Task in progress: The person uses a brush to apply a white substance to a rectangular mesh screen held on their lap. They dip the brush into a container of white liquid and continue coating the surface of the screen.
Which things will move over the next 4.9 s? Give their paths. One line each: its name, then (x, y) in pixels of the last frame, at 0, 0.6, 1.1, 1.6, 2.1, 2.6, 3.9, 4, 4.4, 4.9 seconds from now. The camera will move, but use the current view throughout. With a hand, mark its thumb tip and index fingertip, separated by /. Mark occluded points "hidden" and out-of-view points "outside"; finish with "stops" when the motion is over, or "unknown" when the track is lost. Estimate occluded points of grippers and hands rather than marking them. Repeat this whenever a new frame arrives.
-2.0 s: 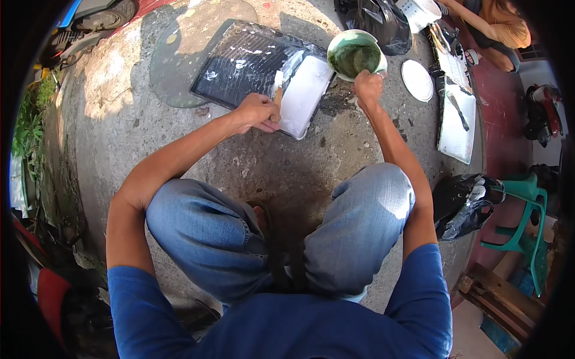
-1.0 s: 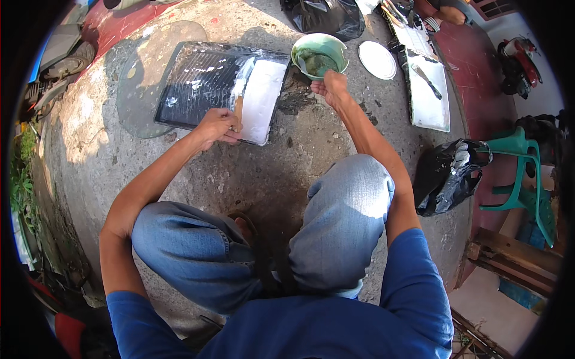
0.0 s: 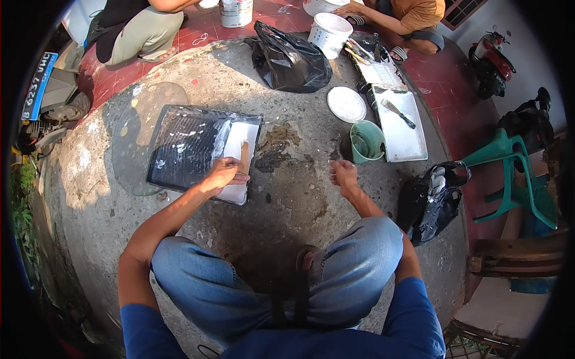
black paint tray: (204, 153) (204, 153) (204, 153) (202, 155) (203, 154) (209, 164) (248, 175) (251, 176) stops
flat wooden stirring stick: (244, 158) (234, 168) (232, 164) (251, 134) (245, 168) (257, 169) (309, 187) (305, 198) (307, 178) (298, 210)
left hand: (243, 165)/(243, 164) (233, 172)/(234, 173) (228, 163)/(228, 169) (191, 183)/(197, 189) (194, 186)/(198, 185) (199, 199)/(204, 197) unknown
right hand: (332, 161)/(334, 161) (238, 173)/(233, 166) (238, 169)/(234, 162) (255, 134)/(255, 131) (249, 167)/(247, 166) (265, 166)/(265, 164) (315, 185)/(315, 182) (312, 195)/(312, 193) (314, 177)/(314, 173) (305, 207)/(304, 206)

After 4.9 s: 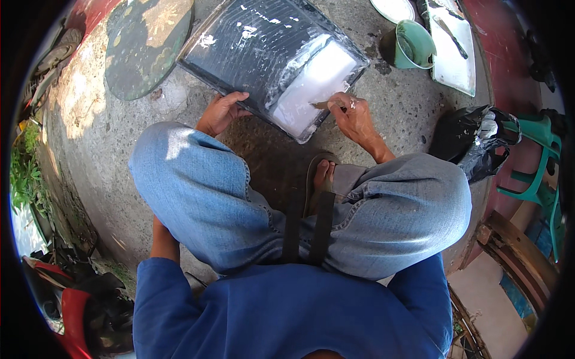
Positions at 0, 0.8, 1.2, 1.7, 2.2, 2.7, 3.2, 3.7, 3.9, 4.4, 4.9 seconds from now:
flat wooden stirring stick: (323, 105) (308, 109) (335, 84) (344, 69) (340, 70) (350, 82) (308, 103) (326, 95) (310, 107) (335, 78) (340, 69)
right hand: (333, 104)/(332, 102) (319, 105)/(318, 102) (346, 85)/(346, 82) (353, 71)/(352, 69) (349, 69)/(348, 66) (360, 79)/(359, 78) (319, 100)/(318, 100) (332, 96)/(332, 93) (321, 102)/(320, 101) (346, 76)/(346, 72) (347, 74)/(347, 68)

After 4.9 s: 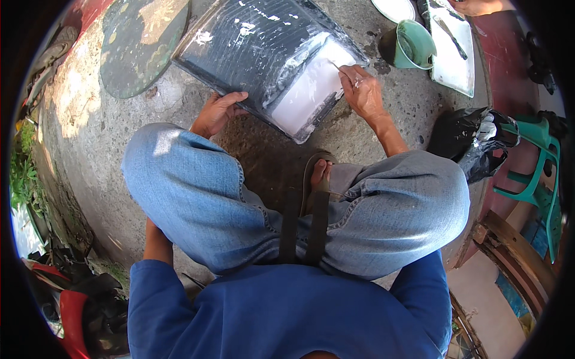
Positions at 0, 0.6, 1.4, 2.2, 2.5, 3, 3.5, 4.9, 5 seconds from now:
flat wooden stirring stick: (339, 68) (325, 86) (328, 103) (313, 103) (329, 94) (356, 55) (325, 87) (338, 67) (345, 57)
right hand: (346, 73)/(346, 67) (337, 88)/(335, 83) (339, 102)/(338, 100) (325, 103)/(325, 98) (340, 91)/(340, 87) (364, 54)/(364, 52) (334, 90)/(331, 85) (349, 65)/(347, 62) (355, 58)/(355, 55)

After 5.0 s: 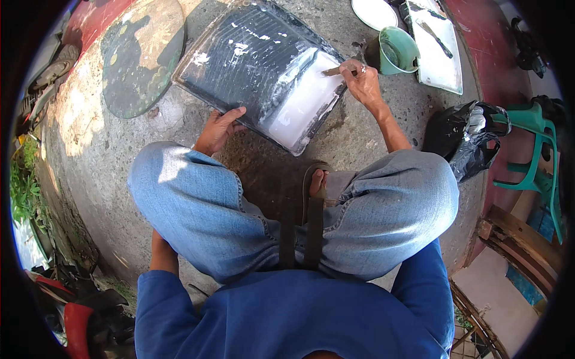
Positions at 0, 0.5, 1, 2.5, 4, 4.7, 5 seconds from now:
flat wooden stirring stick: (334, 71) (329, 101) (302, 120) (335, 77) (313, 108) (347, 82) (328, 108)
right hand: (344, 71)/(344, 68) (339, 100)/(337, 99) (312, 120)/(310, 119) (340, 83)/(338, 81) (324, 105)/(324, 102) (350, 81)/(350, 79) (338, 103)/(338, 103)

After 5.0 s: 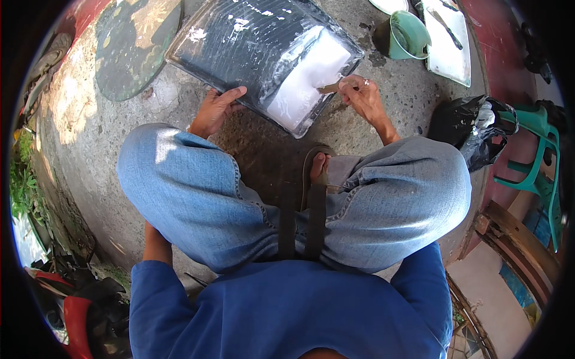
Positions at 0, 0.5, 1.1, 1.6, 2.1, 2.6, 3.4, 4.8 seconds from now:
flat wooden stirring stick: (330, 88) (304, 100) (325, 87) (314, 98) (315, 70) (341, 79) (299, 114) (323, 68)
right hand: (341, 84)/(341, 84) (318, 95)/(315, 97) (332, 88)/(332, 85) (323, 95)/(322, 93) (321, 75)/(321, 71) (343, 77)/(342, 75) (306, 116)/(303, 111) (333, 68)/(332, 66)

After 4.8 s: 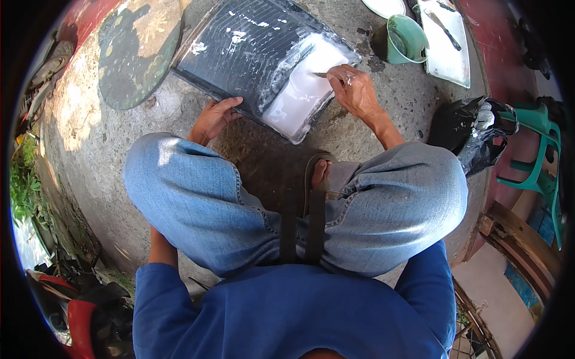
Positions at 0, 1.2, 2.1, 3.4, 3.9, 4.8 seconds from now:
flat wooden stirring stick: (324, 75) (313, 114) (307, 115) (325, 101) (308, 118) (324, 101)
right hand: (334, 75)/(333, 73) (324, 109)/(325, 107) (318, 112)/(318, 109) (337, 99)/(338, 97) (321, 113)/(319, 114) (336, 100)/(336, 96)

